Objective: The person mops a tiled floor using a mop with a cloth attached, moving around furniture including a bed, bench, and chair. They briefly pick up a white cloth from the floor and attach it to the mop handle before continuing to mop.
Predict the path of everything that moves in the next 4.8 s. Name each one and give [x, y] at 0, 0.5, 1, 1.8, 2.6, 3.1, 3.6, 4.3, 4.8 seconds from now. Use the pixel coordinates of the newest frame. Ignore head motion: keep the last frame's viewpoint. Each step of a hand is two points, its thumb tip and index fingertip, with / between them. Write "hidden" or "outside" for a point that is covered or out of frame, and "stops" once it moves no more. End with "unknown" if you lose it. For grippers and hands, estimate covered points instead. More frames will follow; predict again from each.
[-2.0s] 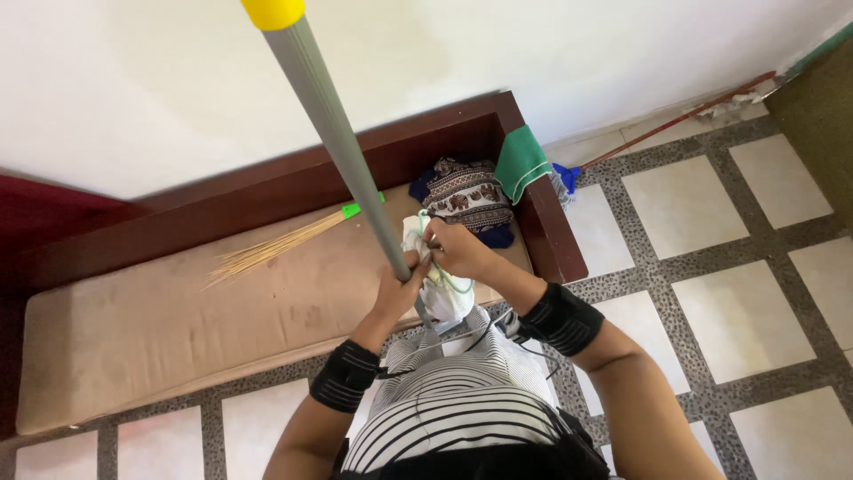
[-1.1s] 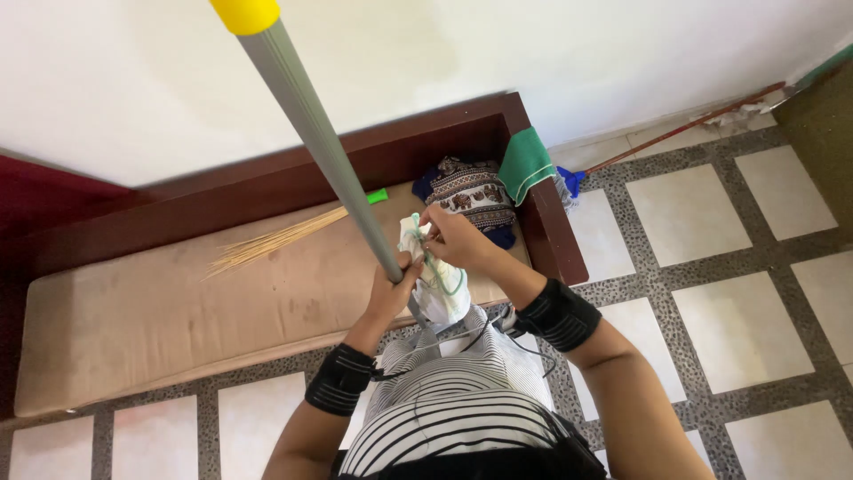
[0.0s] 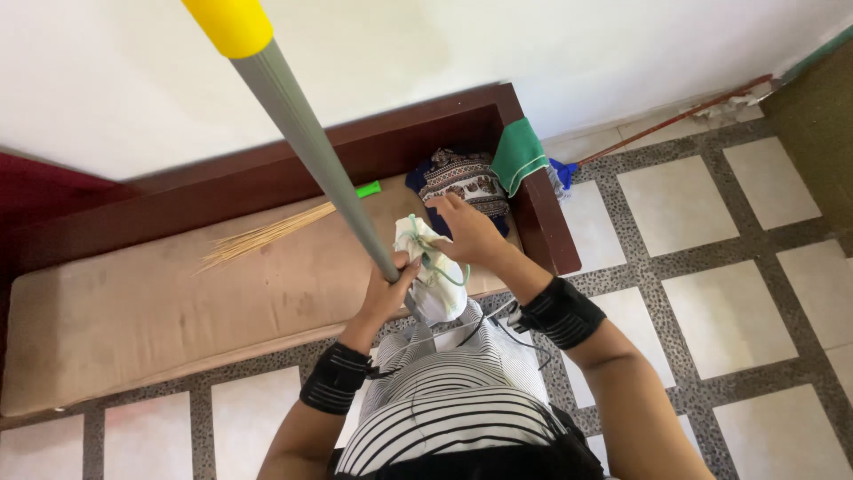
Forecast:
grey long-handled broom with yellow grip: [381, 259] [387, 269] [364, 315] [363, 341] outside outside outside outside outside
white plastic bag with green string: [433, 272] [455, 300] [479, 252] [498, 223] stops
left hand: [418, 262]/[401, 279] [434, 273]/[430, 277] [412, 289]/[411, 292] [401, 316]/[403, 326] outside outside outside outside outside
right hand: [428, 242]/[429, 209] [464, 262]/[458, 260] [490, 242]/[495, 237] [434, 222]/[441, 203] outside outside outside outside outside

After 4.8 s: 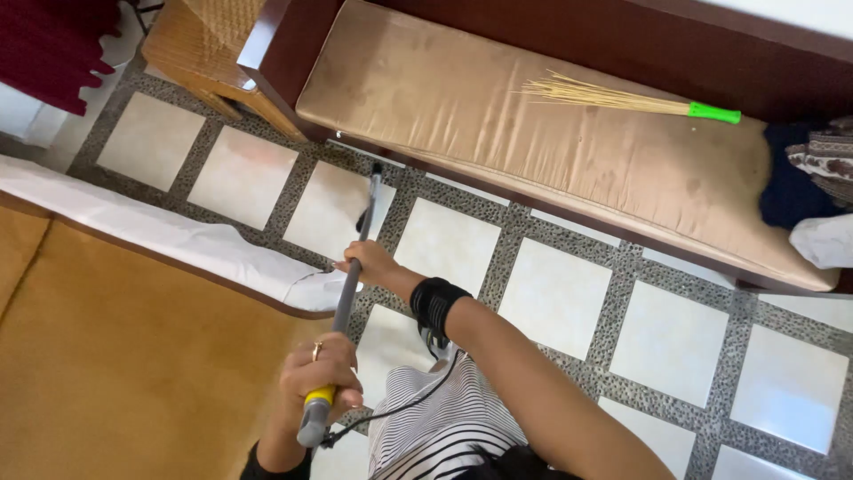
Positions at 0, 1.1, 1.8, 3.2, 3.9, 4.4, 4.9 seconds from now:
grey long-handled broom with yellow grip: [353, 275] [395, 297] [405, 307] [203, 277] [307, 292] [250, 267] [338, 271]
left hand: [374, 399]/[351, 390] [332, 419]/[315, 408] [288, 421]/[299, 413] [121, 451]/[138, 437] [95, 346]/[168, 349] [144, 400]/[190, 378] [172, 301]/[231, 316]
right hand: [337, 268]/[353, 267] [381, 287]/[399, 290] [407, 304]/[416, 300] [221, 277]/[250, 270] [366, 305]/[373, 298] [275, 274]/[293, 263] [392, 291]/[400, 280]

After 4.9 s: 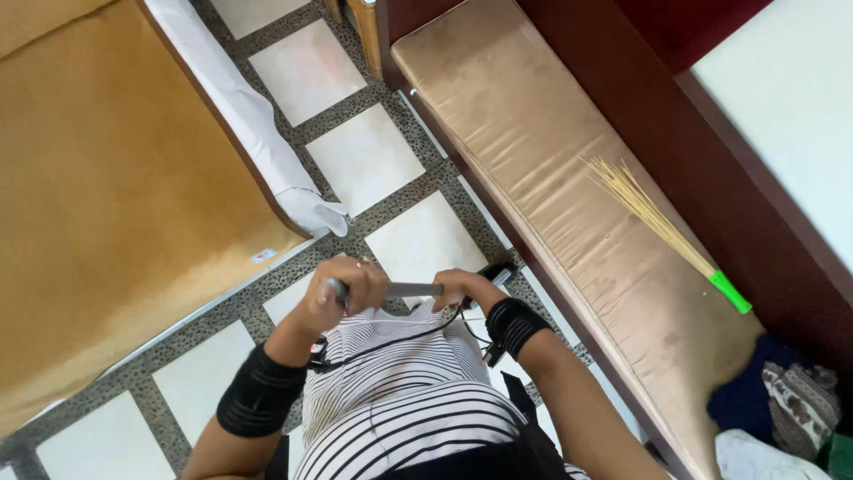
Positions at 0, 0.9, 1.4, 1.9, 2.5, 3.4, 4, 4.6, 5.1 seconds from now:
grey long-handled broom with yellow grip: [424, 289] [299, 180] [293, 166] [241, 75] [225, 44] outside [107, 9] outside outside
left hand: [326, 289]/[347, 312] [196, 248]/[218, 254] [55, 118]/[131, 163] [140, 109]/[186, 138] [128, 78]/[132, 107] outside outside outside outside
right hand: [435, 313]/[447, 307] [303, 191]/[328, 189] [332, 209]/[349, 206] [249, 114]/[279, 108] [236, 95]/[270, 86] [156, 33]/[183, 28] [178, 79]/[196, 64] [32, 27]/[44, 12] [72, 27]/[105, 17]

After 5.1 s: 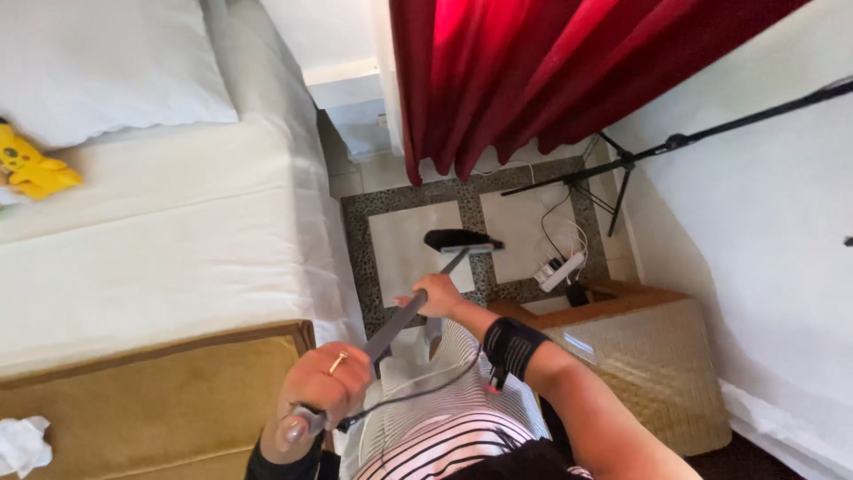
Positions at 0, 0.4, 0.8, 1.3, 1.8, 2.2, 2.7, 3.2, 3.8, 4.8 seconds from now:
grey long-handled broom with yellow grip: [412, 307] [454, 260] [508, 300] [526, 341] [625, 368] [596, 443] [605, 469] outside outside [568, 472]
left hand: [290, 426]/[316, 421] [401, 406]/[396, 376] [426, 321]/[420, 326] [515, 354]/[491, 338] [602, 398]/[591, 369] [651, 449]/[637, 424] outside outside outside outside
right hand: [396, 302]/[428, 300] [425, 254]/[451, 257] [479, 294]/[502, 311] [490, 322]/[510, 350] [587, 329]/[585, 357] [562, 397]/[547, 422] [548, 387]/[549, 393] outside [551, 431]/[550, 437] [529, 401]/[530, 407]

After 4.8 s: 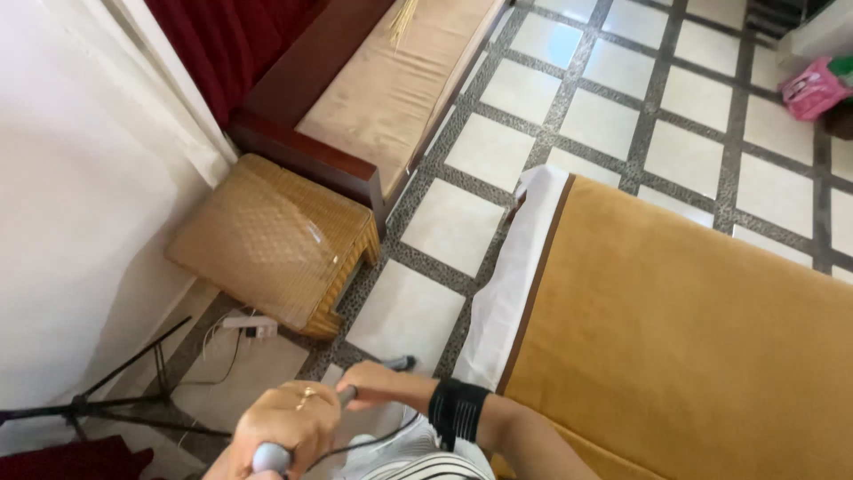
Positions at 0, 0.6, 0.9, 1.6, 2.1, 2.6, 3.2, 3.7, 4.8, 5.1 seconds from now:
grey long-handled broom with yellow grip: [346, 395] [375, 275] [414, 229] [602, 274] [574, 414] [620, 263] [578, 340] [650, 307] [615, 374] [608, 273]
left hand: outside/[272, 472] [302, 339]/[290, 323] [317, 254]/[311, 249] [616, 92]/[595, 147] [631, 322]/[620, 294] [643, 228]/[608, 205] [636, 250]/[595, 252] [718, 323]/[666, 293] [667, 304]/[619, 332] [640, 298]/[596, 293]
right hand: [347, 408]/[349, 400] [379, 277]/[384, 279] [412, 236]/[428, 247] [571, 276]/[569, 288] [563, 417]/[547, 426] [577, 247]/[581, 266] [533, 345]/[538, 360] [590, 285]/[594, 303] [571, 367]/[574, 382] [562, 260]/[571, 279]

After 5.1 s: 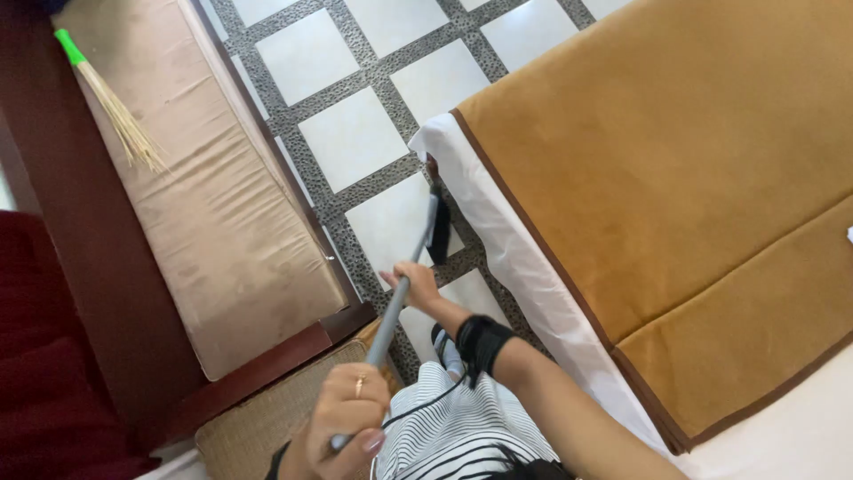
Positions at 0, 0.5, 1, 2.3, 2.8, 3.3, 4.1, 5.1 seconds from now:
grey long-handled broom with yellow grip: [399, 296] [316, 323] [321, 304] [328, 291] [326, 247] [309, 320] [299, 236] [235, 101]
left hand: [374, 431]/[356, 426] [197, 420]/[202, 439] [212, 365]/[242, 383] [249, 356]/[284, 375] [325, 340]/[304, 354] [200, 363]/[272, 356] [122, 299]/[211, 282] [163, 58]/[194, 103]
right hand: [381, 275]/[402, 280] [341, 340]/[345, 331] [351, 323]/[349, 320] [358, 310]/[354, 306] [338, 262]/[349, 251] [349, 345]/[331, 348] [336, 264]/[337, 257] [274, 148]/[277, 140]

